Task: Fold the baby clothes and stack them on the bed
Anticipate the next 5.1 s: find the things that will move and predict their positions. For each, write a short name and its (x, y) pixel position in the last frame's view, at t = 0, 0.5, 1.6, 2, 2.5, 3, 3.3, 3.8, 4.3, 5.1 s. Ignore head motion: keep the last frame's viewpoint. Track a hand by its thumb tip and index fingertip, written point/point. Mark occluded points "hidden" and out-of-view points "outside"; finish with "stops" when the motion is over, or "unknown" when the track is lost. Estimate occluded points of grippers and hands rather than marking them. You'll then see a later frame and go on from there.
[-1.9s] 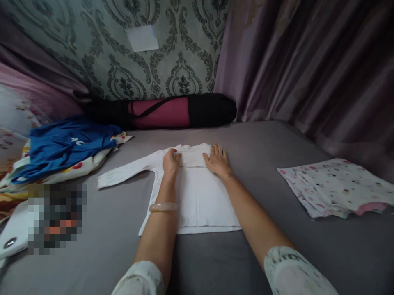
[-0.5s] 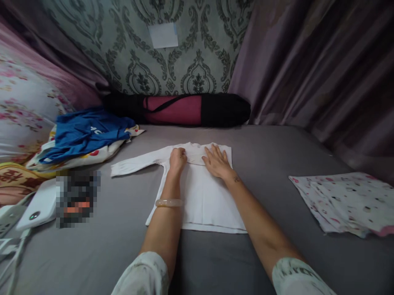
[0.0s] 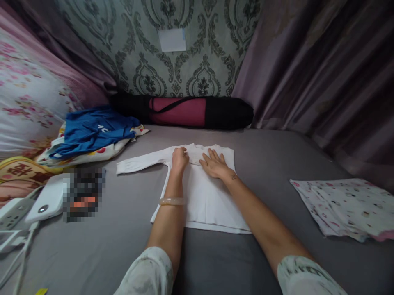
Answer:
left hand: (184, 155)/(186, 150) (175, 147)/(176, 147) (174, 147)/(176, 148) (166, 146)/(166, 147) (132, 158)/(118, 163) (139, 161)/(124, 162) (139, 150)/(132, 150) (135, 130)/(134, 128) (153, 130)/(151, 129) (169, 144)/(172, 142)
right hand: (199, 161)/(201, 154) (188, 161)/(190, 155) (191, 149)/(196, 142) (201, 147)/(206, 141) (217, 150)/(224, 145) (185, 160)/(188, 151) (185, 157)/(186, 153) (165, 160)/(173, 151) (169, 156)/(173, 146) (212, 148)/(207, 149)

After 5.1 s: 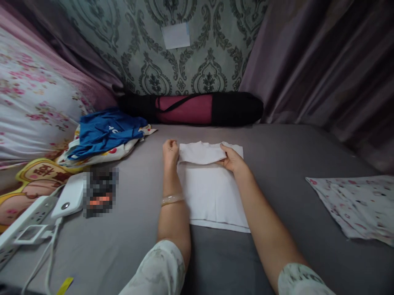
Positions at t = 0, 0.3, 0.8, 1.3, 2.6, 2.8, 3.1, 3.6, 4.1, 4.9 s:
left hand: (176, 143)/(179, 141) (182, 154)/(185, 148) (185, 156)/(186, 149) (203, 148)/(203, 145) (200, 152)/(192, 148) (196, 151)/(188, 147) (191, 151)/(184, 147) (189, 148)/(183, 145) (205, 150)/(199, 145) (204, 160)/(199, 150)
right hand: (221, 145)/(215, 147) (223, 149)/(220, 147) (230, 153)/(229, 150) (208, 155)/(209, 145) (213, 156)/(217, 148) (215, 155)/(222, 148) (219, 154)/(227, 148) (228, 150)/(233, 145) (227, 149)/(232, 144) (221, 158)/(224, 149)

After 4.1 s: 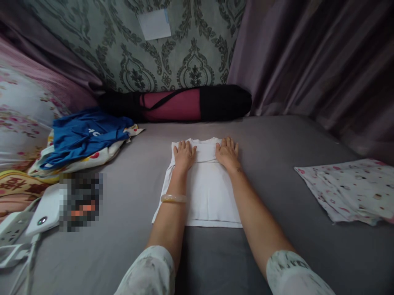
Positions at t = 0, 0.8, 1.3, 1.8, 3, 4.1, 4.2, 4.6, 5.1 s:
white long-sleeved baby shirt: (202, 179) (202, 179) (202, 179) (202, 179) (203, 182) (206, 165) stops
left hand: (195, 147)/(189, 142) (194, 157)/(190, 147) (180, 187)/(182, 172) (194, 232)/(201, 222) (152, 214)/(167, 204) (170, 156)/(174, 153) (171, 155)/(174, 151) (173, 152)/(174, 150) (172, 152)/(172, 153)
right hand: (217, 143)/(223, 138) (212, 154)/(215, 144) (224, 194)/(218, 178) (231, 238)/(211, 232) (267, 215)/(249, 207) (239, 152)/(237, 149) (237, 151)/(236, 149) (234, 148)/(235, 148) (235, 148)/(238, 149)

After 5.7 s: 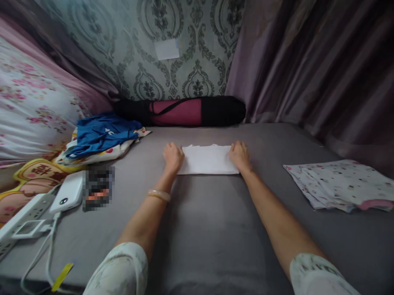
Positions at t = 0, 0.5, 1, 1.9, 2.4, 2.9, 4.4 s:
left hand: (181, 147)/(177, 146) (203, 156)/(199, 149) (203, 156)/(200, 149) (192, 155)/(185, 150) (185, 154)/(179, 150) (189, 153)/(183, 148) (196, 150)/(193, 145)
right hand: (231, 145)/(232, 146) (205, 158)/(203, 149) (205, 156)/(203, 150) (214, 155)/(218, 149) (222, 154)/(227, 148) (218, 152)/(223, 146) (203, 156)/(204, 148)

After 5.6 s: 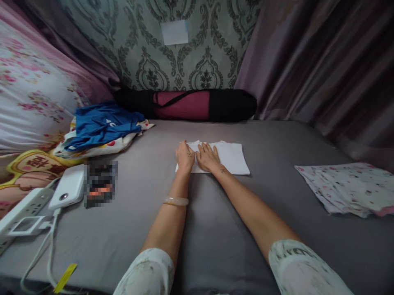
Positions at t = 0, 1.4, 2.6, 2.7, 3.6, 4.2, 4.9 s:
left hand: (186, 146)/(186, 141) (183, 146)/(182, 140) (172, 147)/(174, 143) (172, 147)/(173, 143) (171, 148)/(172, 143) (170, 148)/(170, 142) (181, 144)/(185, 140)
right hand: (196, 152)/(198, 145) (218, 152)/(224, 146) (206, 152)/(209, 144) (201, 152)/(204, 144) (187, 153)/(191, 146) (179, 153)/(182, 146) (189, 149)/(191, 142)

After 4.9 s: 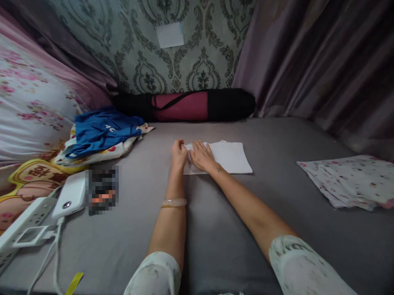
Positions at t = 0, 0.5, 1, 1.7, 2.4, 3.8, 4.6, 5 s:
left hand: (182, 146)/(185, 141) (207, 152)/(206, 147) (203, 150)/(200, 145) (190, 148)/(191, 146) (190, 146)/(190, 146) (185, 158)/(195, 156) (210, 152)/(207, 146) (209, 149)/(209, 143)
right hand: (191, 151)/(192, 143) (213, 150)/(216, 144) (221, 147)/(224, 141) (233, 145)/(230, 144) (236, 142)/(233, 141) (243, 152)/(236, 151) (213, 153)/(210, 145) (213, 153)/(210, 144)

